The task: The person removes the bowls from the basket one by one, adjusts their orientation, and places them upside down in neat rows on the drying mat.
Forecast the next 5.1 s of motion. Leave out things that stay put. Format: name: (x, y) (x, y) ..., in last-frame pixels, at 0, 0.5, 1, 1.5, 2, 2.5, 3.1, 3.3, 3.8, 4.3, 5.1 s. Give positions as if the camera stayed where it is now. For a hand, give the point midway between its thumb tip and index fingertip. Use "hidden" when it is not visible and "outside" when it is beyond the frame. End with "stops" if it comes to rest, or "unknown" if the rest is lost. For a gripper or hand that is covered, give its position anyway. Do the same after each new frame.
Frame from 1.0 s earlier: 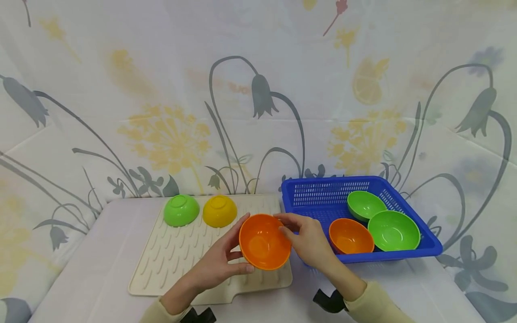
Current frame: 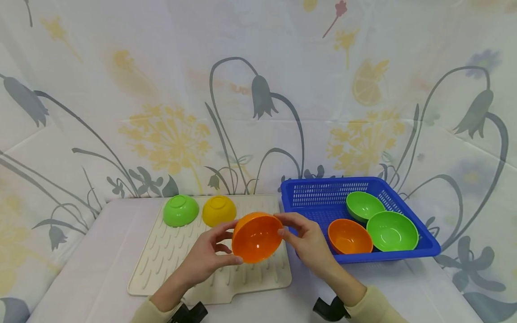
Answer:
orange plastic bowl: (258, 237) (254, 234) (256, 241) (256, 247) (248, 239) (245, 233) (245, 222) (248, 218) (253, 214) (256, 211) (256, 210)
left hand: (246, 237) (245, 240) (247, 244) (250, 245) (245, 238) (242, 233) (243, 219) (245, 216) (249, 211) (254, 209) (254, 208)
right hand: (278, 222) (274, 224) (268, 231) (268, 233) (265, 231) (257, 229) (260, 217) (262, 213) (265, 209) stops

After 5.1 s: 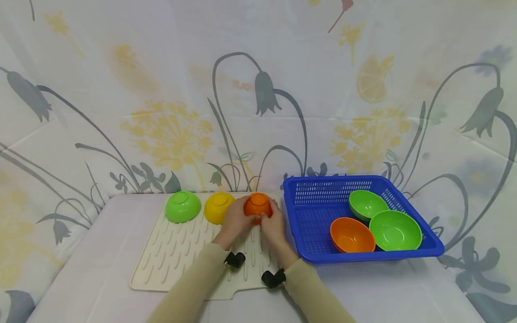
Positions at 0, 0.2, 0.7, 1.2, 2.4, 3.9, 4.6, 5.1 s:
orange plastic bowl: (353, 236) (353, 236) (353, 236) (353, 236) (353, 236) (330, 212) (321, 206) (309, 217)
right hand: (268, 204) (265, 202) (260, 194) (275, 178) (335, 202) (337, 200) (331, 194) (319, 202)

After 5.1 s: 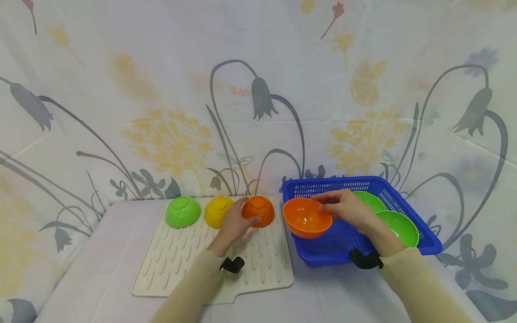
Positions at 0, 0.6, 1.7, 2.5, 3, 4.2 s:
orange plastic bowl: (308, 218) (291, 230) (275, 236) (270, 230) (265, 234) (265, 240)
left hand: (256, 207) (268, 224) (265, 233) (258, 230) (260, 240) (259, 236)
right hand: (317, 203) (302, 213) (292, 216) (287, 220) (280, 223) (280, 228)

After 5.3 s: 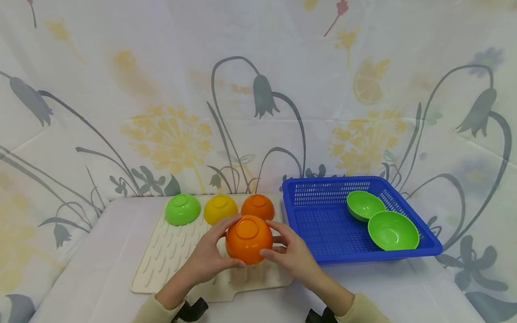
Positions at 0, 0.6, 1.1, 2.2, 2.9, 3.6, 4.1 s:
orange plastic bowl: (249, 240) (229, 241) (210, 239) (182, 238) (180, 241) (175, 243) (175, 243)
left hand: (249, 238) (230, 239) (210, 237) (183, 237) (181, 238) (177, 240) (177, 241)
right hand: (264, 234) (246, 235) (228, 234) (199, 236) (196, 240) (197, 241) (205, 222)

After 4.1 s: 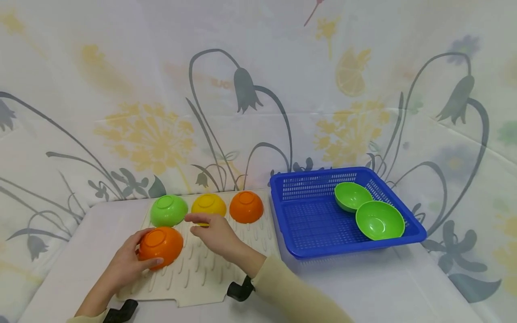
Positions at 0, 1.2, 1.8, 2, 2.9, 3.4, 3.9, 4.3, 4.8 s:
green plastic bowl: (380, 221) (380, 221) (380, 221) (380, 220) (376, 211) (356, 201) (340, 202) (325, 211) (300, 226)
right hand: (190, 223) (323, 162) (368, 200) (372, 203) (374, 194) (362, 187) (349, 189) (335, 194) (312, 207)

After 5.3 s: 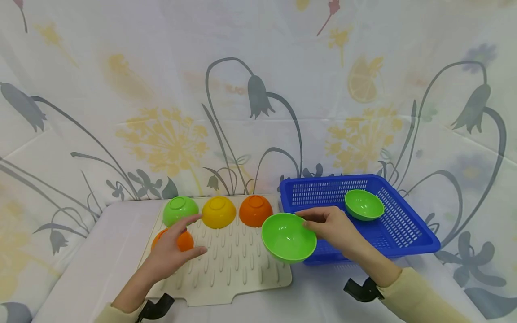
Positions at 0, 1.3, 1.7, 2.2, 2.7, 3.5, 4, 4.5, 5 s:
green plastic bowl: (288, 238) (261, 245) (257, 243) (255, 244) (254, 245) (249, 244) (248, 243) (242, 244) (236, 247)
left hand: (208, 231) (250, 241) (245, 242) (243, 242) (247, 248) (240, 242) (240, 241) (238, 243) (233, 246)
right hand: (301, 218) (277, 227) (274, 227) (274, 228) (270, 224) (263, 229) (263, 228) (258, 232) (247, 238)

